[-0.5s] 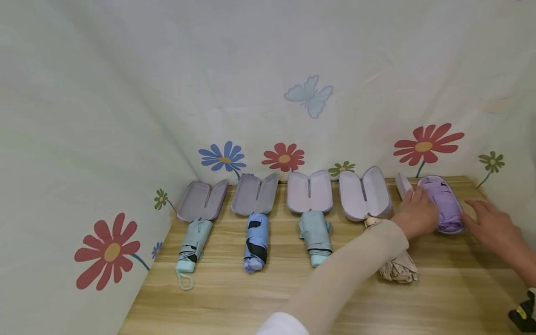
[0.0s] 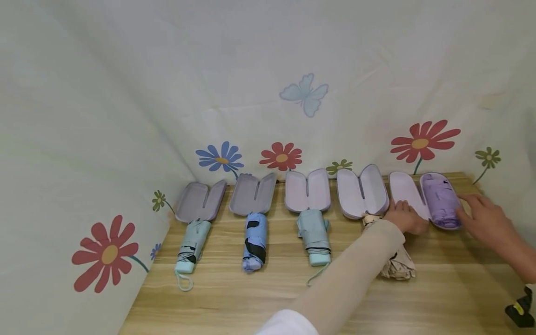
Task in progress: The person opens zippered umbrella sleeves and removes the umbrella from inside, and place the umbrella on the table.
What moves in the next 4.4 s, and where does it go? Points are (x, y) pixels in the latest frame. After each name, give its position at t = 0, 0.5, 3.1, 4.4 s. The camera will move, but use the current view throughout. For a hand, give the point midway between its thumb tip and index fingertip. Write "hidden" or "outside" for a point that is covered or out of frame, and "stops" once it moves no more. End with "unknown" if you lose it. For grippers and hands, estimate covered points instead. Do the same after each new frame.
left hand: (412, 213) (412, 213) (415, 204) (413, 202)
right hand: (450, 201) (445, 200) (439, 202) (438, 200)

